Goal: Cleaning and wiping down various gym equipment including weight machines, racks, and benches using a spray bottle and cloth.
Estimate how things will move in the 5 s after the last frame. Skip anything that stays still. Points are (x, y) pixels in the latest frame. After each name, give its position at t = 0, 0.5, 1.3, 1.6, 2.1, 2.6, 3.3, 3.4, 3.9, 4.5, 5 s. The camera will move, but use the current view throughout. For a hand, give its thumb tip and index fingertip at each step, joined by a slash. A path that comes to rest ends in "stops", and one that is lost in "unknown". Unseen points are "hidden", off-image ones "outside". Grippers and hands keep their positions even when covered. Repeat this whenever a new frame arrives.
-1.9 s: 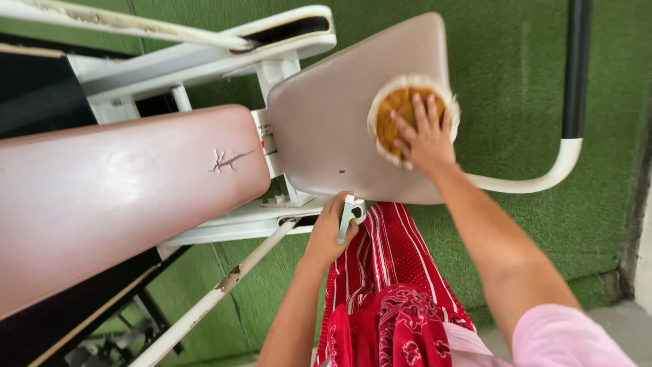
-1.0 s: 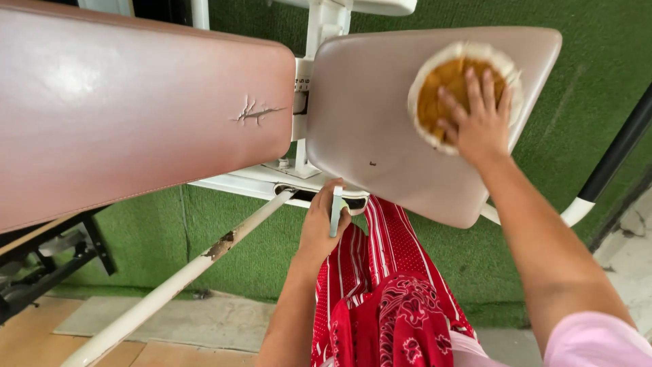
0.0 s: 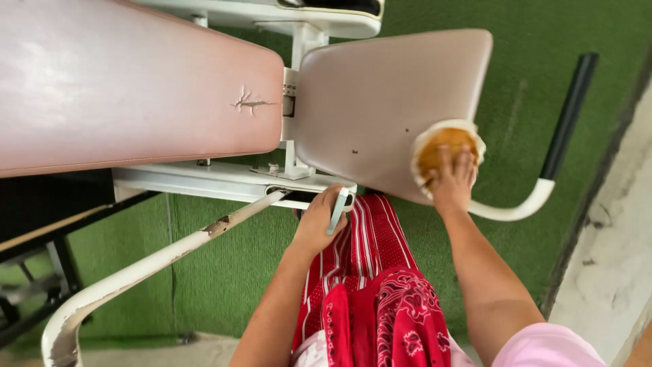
round orange and blue cleaning cloth: (447, 158) (358, 217) (273, 216) (206, 180) (10, 158) outside (191, 104) (198, 89) outside (260, 67) (83, 31)
pale green spray bottle: (337, 212) (307, 252) (206, 270) (38, 304) outside outside outside outside outside outside (114, 181)
left hand: (344, 215)/(341, 187) (315, 259)/(319, 230) (217, 267)/(204, 245) (26, 292)/outside outside outside outside outside outside outside (114, 172)/(104, 145)
right hand: (436, 177)/(441, 152) (374, 221)/(370, 208) (305, 224)/(280, 204) (220, 180)/(201, 155) (29, 170)/outside outside (188, 123)/(173, 100) (190, 102)/(178, 83) outside (240, 74)/(247, 53) (94, 66)/(70, 30)

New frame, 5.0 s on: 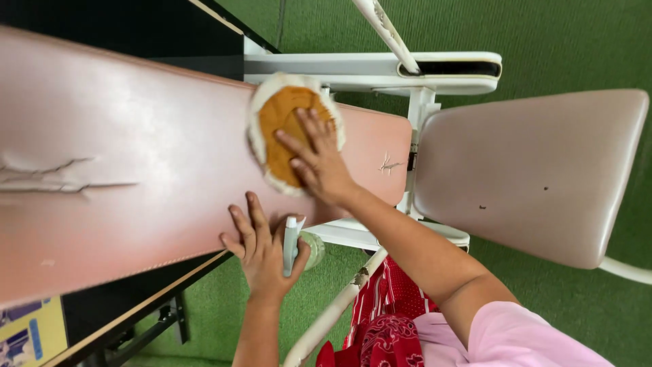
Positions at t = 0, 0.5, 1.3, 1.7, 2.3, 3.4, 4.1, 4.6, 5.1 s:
round orange and blue cleaning cloth: (293, 131) (410, 128) (406, 172) (382, 197) (455, 321) outside outside outside outside
pale green spray bottle: (300, 247) (302, 244) (302, 246) (302, 250) (378, 344) outside outside outside outside
left hand: (302, 240)/(291, 215) (304, 231)/(297, 212) (307, 234)/(299, 213) (307, 241)/(298, 218) (389, 360)/(410, 338) outside outside outside outside
right hand: (297, 156)/(285, 131) (410, 131)/(413, 119) (402, 171)/(414, 166) (381, 191)/(369, 189) (484, 345)/(463, 317) outside outside outside outside

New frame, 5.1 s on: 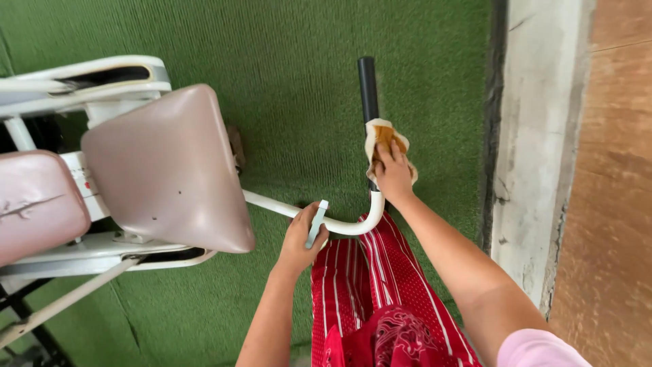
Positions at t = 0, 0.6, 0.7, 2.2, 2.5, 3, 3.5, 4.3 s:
round orange and blue cleaning cloth: (387, 149) (361, 74) (366, 75) (291, 360) outside (488, 341) (515, 257) outside
pale green spray bottle: (317, 225) (322, 208) (320, 214) outside outside (446, 349) (455, 258) (416, 27)
left hand: (323, 228)/(319, 203) (328, 208)/(324, 186) (325, 216)/(321, 195) outside/(282, 366) outside/(323, 362) (456, 359)/(456, 332) (472, 267)/(469, 236) (442, 18)/outside
right hand: (378, 166)/(377, 147) (366, 100)/(348, 71) (374, 98)/(346, 72) (297, 361)/(286, 344) outside/(334, 349) (509, 342)/(480, 319) (541, 248)/(504, 229) outside

